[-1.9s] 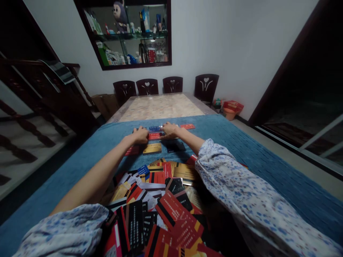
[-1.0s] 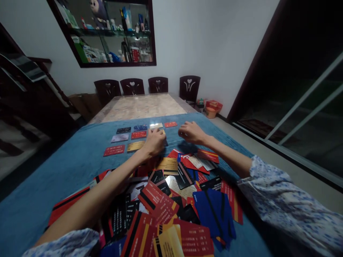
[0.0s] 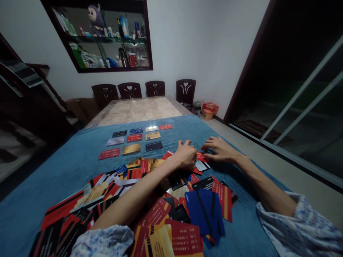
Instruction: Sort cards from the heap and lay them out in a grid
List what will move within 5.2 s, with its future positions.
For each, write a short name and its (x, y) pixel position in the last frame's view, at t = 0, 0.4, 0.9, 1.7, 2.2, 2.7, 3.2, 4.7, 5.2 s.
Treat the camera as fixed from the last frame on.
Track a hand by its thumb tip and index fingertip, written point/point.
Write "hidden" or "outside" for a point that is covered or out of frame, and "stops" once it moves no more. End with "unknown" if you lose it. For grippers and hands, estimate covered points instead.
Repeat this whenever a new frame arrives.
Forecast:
red card with gold stripe: (200, 156) (202, 156) (200, 155) (199, 147) (199, 144) (199, 143) (195, 145) (191, 145) (192, 144)
left hand: (192, 161)/(193, 161) (193, 161)/(194, 159) (191, 157)/(192, 157) (187, 149)/(191, 151) (188, 149)/(193, 149) (184, 146)/(190, 141) (186, 146)/(193, 140) (182, 149)/(185, 143) (183, 149)/(185, 142)
right hand: (203, 155)/(202, 153) (206, 163)/(201, 155) (206, 155)/(203, 156) (203, 150)/(200, 151) (203, 147)/(201, 147) (203, 145)/(203, 144) (200, 143)/(195, 143) (197, 148)/(192, 138) (196, 148)/(194, 138)

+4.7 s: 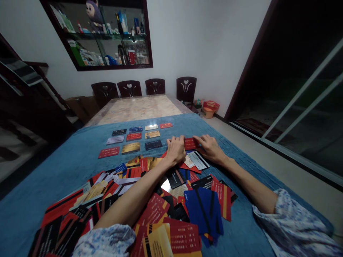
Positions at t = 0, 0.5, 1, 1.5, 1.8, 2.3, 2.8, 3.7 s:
red card with gold stripe: (190, 143) (191, 143) (189, 142) (175, 145) (164, 144) (146, 142) (135, 138) (131, 137)
left hand: (182, 148)/(185, 142) (182, 147)/(185, 141) (182, 146)/(182, 141) (169, 150)/(169, 144) (158, 150)/(159, 145) (141, 147)/(144, 143) (135, 145)/(134, 140) (127, 143)/(131, 140)
right hand: (197, 147)/(192, 137) (195, 147)/(193, 137) (193, 147)/(190, 137) (181, 149)/(179, 141) (172, 149)/(170, 141) (156, 146)/(155, 139) (145, 141)/(146, 138) (141, 140)/(141, 138)

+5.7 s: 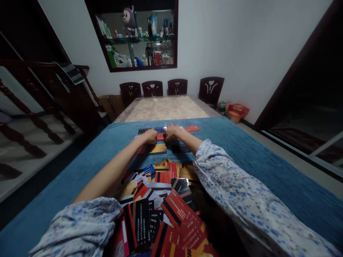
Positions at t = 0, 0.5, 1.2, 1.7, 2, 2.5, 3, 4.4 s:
silver-grey card: (236, 175) (236, 175) (236, 175) (236, 175) (236, 175) (240, 177) (229, 167) (225, 156)
left hand: (153, 143)/(155, 140) (159, 135)/(160, 135) (185, 143)/(188, 142) (211, 155)/(213, 155) (236, 174)/(229, 171) (244, 187)/(234, 179) (226, 174)/(224, 173) (215, 157)/(224, 154)
right hand: (167, 140)/(165, 134) (175, 134)/(175, 135) (203, 141)/(202, 143) (227, 151)/(226, 153) (232, 158)/(226, 159) (235, 163)/(225, 164) (239, 162)/(225, 158) (237, 156)/(230, 155)

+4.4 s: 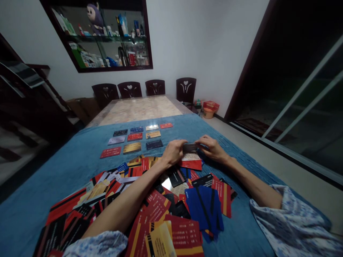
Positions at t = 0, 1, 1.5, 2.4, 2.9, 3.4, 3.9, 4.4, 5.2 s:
silver-grey card: (190, 147) (189, 146) (189, 145) (188, 145) (184, 146) (167, 147) (146, 145) (126, 144) (113, 141)
left hand: (181, 148)/(188, 145) (178, 151)/(186, 144) (179, 152)/(186, 141) (178, 148)/(182, 143) (176, 150)/(177, 145) (159, 152)/(161, 147) (138, 151)/(142, 145) (118, 151)/(125, 145) (108, 148)/(113, 143)
right hand: (197, 145)/(193, 145) (195, 148)/(189, 141) (194, 149)/(190, 139) (193, 150)/(190, 140) (189, 151)/(187, 142) (174, 152)/(173, 144) (154, 151)/(153, 142) (135, 149)/(137, 144) (124, 145)/(125, 142)

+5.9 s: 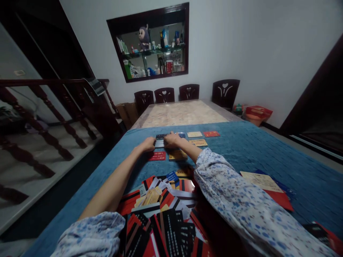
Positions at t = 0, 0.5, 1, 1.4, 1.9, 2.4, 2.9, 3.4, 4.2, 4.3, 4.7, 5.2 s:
gold card with black stripe: (217, 182) (217, 182) (217, 182) (217, 182) (217, 182) (217, 182) (217, 182) (217, 182) (219, 182) (220, 182) (222, 180) (224, 178)
left hand: (152, 149)/(156, 147) (152, 148)/(155, 147) (153, 147)/(156, 146) (152, 142)/(155, 140) (165, 140)/(167, 141) (188, 151)/(191, 153) (206, 171)/(211, 171) (207, 181)/(214, 187) (213, 178)/(214, 182) (215, 179)/(215, 183) (219, 185)/(218, 184) (214, 179)/(223, 183)
right hand: (165, 147)/(166, 144) (167, 147)/(166, 144) (166, 145)/(166, 142) (171, 140)/(171, 137) (189, 139)/(188, 141) (216, 151)/(215, 153) (233, 167)/(229, 168) (229, 194)/(225, 187) (230, 190)/(227, 185) (231, 190)/(228, 185) (233, 187)/(229, 183) (240, 177)/(234, 177)

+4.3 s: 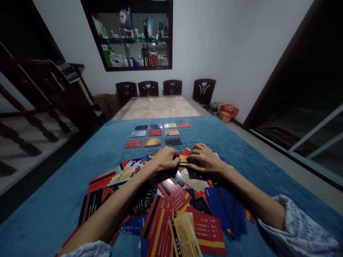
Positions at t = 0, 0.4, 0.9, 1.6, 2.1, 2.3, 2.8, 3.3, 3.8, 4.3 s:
gold card with black stripe: (183, 161) (185, 160) (186, 159) (185, 153) (184, 149) (184, 148) (185, 147) (182, 144) (169, 141) (158, 140)
left hand: (178, 159)/(179, 162) (181, 162)/(181, 162) (178, 159)/(184, 161) (174, 158)/(184, 148) (174, 155)/(183, 145) (174, 154)/(183, 143) (174, 154)/(181, 143) (170, 149)/(177, 140) (159, 147)/(165, 138) (149, 147)/(155, 139)
right hand: (187, 165)/(187, 162) (189, 163)/(189, 161) (194, 156)/(192, 156) (194, 154)/(188, 149) (193, 153)/(185, 144) (191, 154)/(185, 142) (191, 151)/(186, 141) (186, 149)/(183, 139) (175, 147)/(172, 135) (164, 146)/(163, 136)

